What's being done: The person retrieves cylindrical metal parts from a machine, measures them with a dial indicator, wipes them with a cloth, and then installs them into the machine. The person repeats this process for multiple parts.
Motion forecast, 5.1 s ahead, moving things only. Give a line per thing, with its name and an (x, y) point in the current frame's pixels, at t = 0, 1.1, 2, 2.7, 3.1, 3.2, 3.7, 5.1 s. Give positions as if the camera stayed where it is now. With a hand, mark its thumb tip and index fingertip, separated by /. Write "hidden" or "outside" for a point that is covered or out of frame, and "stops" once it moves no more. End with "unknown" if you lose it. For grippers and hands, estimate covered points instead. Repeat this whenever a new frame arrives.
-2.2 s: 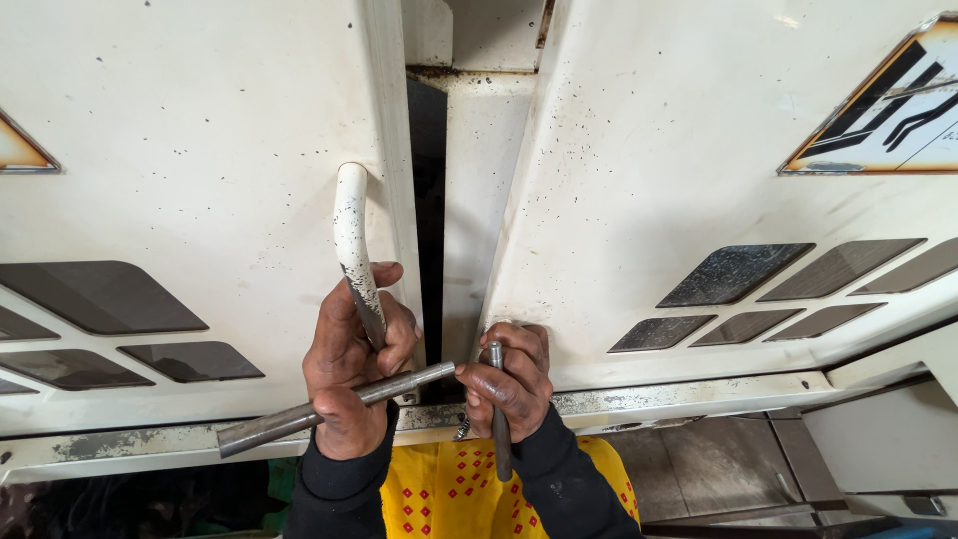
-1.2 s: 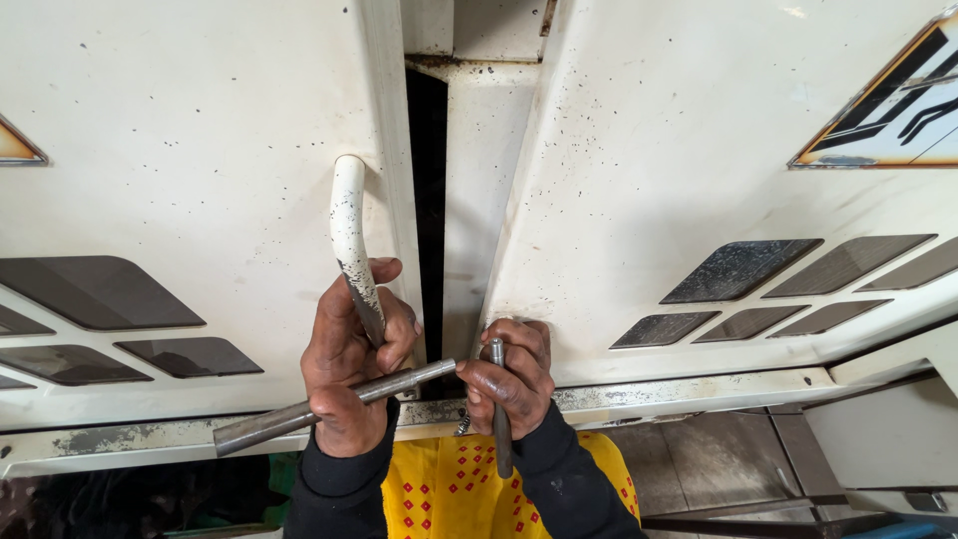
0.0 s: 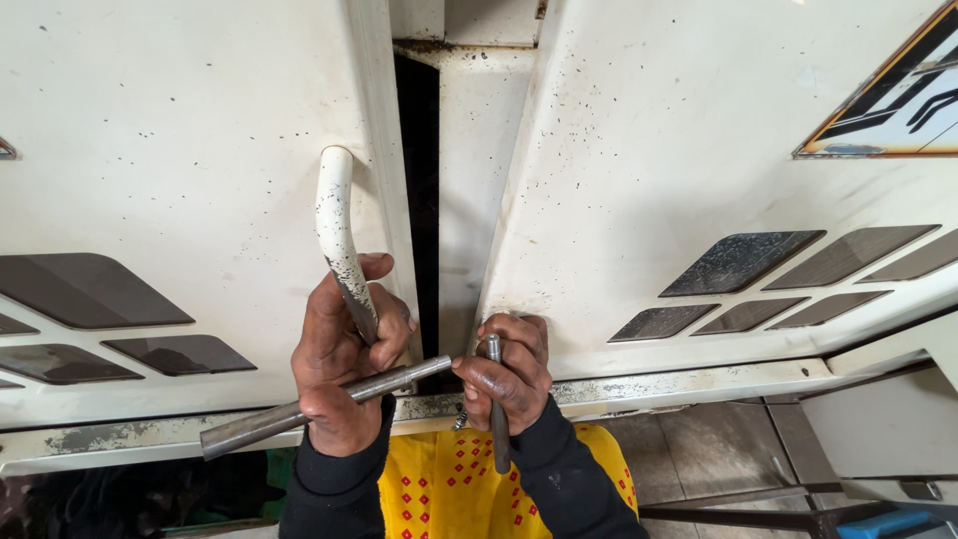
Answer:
white sliding machine door with curved handle: (180, 210) (197, 208) (219, 215) (222, 215) (218, 216) (217, 216) (220, 217) (214, 212)
left hand: (296, 404)/(374, 257) (293, 412)/(368, 257) (293, 411)/(358, 258) stops

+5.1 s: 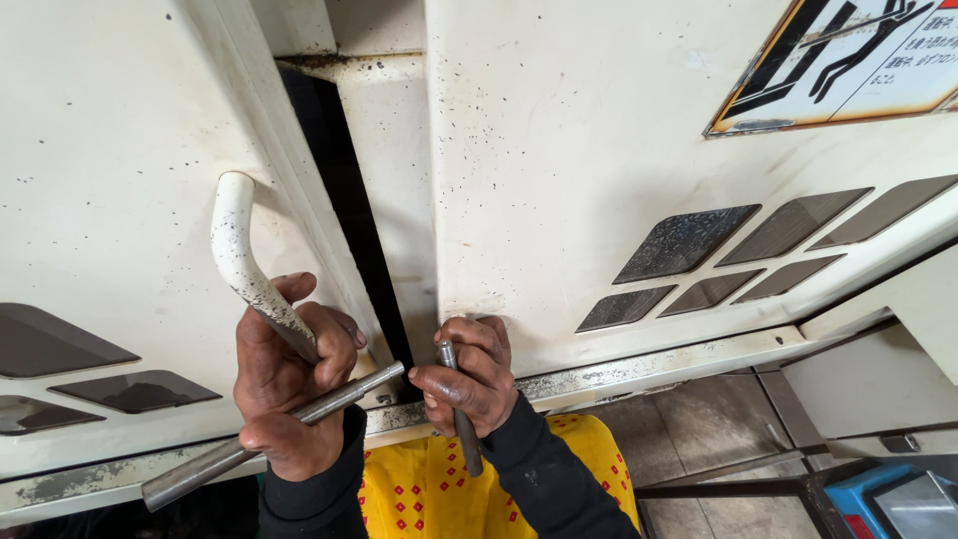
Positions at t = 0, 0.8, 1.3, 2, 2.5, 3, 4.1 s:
white sliding machine door with curved handle: (130, 252) (130, 255) (144, 255) outside outside outside outside
white sliding machine door with warning label: (659, 172) (656, 173) (658, 171) (694, 181) (813, 273) (786, 293) hidden
steel rod with machined end: (277, 430) (278, 430) (276, 432) (150, 478) outside hidden hidden
steel rod with machined end: (461, 409) (461, 409) (461, 408) (504, 418) (780, 409) (838, 365) (340, 406)
left hand: (237, 437)/(301, 280) (238, 441)/(302, 280) (239, 445)/(300, 282) (119, 465)/(211, 324) outside outside (82, 236)/(82, 244)
right hand: (428, 387)/(412, 373) (427, 386)/(413, 374) (428, 383)/(414, 372) (475, 371)/(465, 362) (777, 333)/(749, 317) (835, 321)/(836, 301) (336, 395)/(336, 385)

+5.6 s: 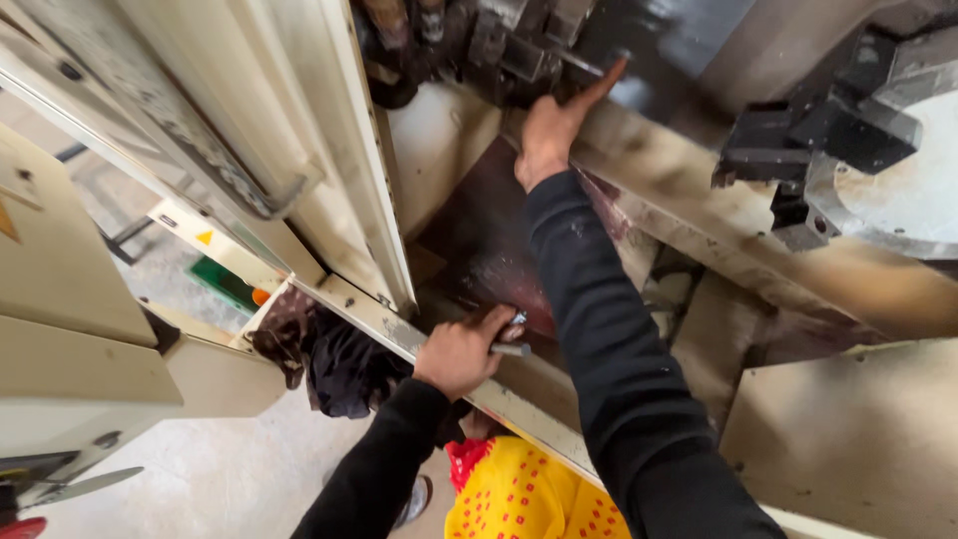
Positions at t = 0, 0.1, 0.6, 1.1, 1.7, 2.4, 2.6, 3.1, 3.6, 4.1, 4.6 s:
steel rod with machined end: (494, 347) (496, 350) (495, 344) (492, 347) (481, 348) outside outside outside outside outside outside
steel rod with machined end: (581, 64) (578, 63) (563, 55) (577, 80) (577, 80) hidden hidden hidden hidden hidden hidden
shiny machined steel shaft: (512, 325) (513, 323) (507, 317) (510, 321) (510, 332) outside outside outside outside outside outside
left hand: (501, 351)/(510, 310) (500, 352)/(510, 313) (500, 346)/(506, 306) (494, 350)/(503, 310) (487, 349)/(507, 312) outside outside outside outside outside outside
right hand: (540, 117)/(622, 66) (539, 117)/(622, 61) (521, 110)/(609, 46) (554, 109)/(607, 69) (564, 187)/(577, 177) outside outside outside outside outside outside

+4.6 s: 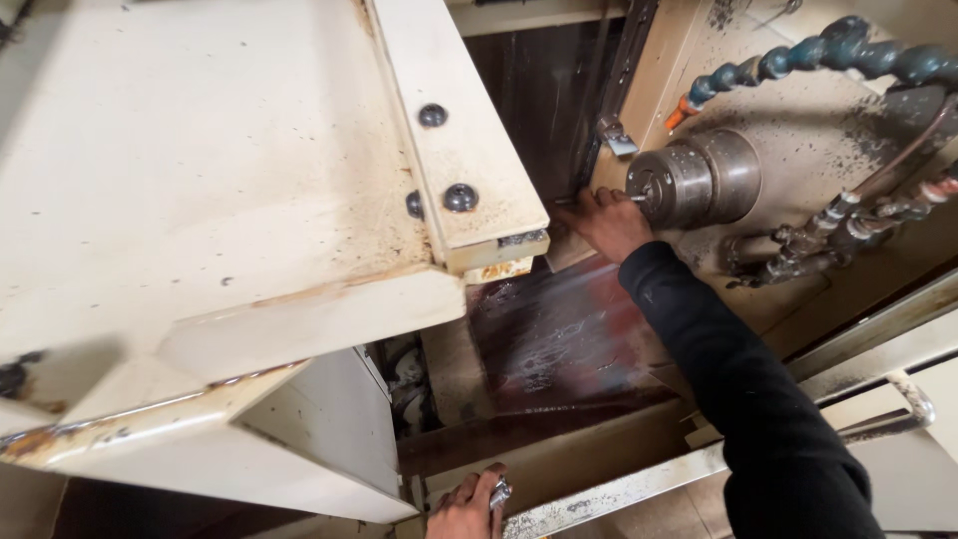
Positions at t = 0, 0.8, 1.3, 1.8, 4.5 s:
steel rod with machined end: (621, 201) (616, 204) (637, 186) (637, 184) (614, 193)
shiny machined steel shaft: (498, 493) (505, 483) (502, 470) (496, 477) hidden
left hand: (496, 502)/(500, 463) (503, 488)/(506, 457) (503, 482)/(505, 447) (493, 488)/(497, 453) (492, 461)/(492, 444)
right hand: (583, 218)/(558, 207) (616, 224)/(583, 216) (642, 208)/(608, 185) (649, 203)/(610, 184) (530, 217)/(547, 195)

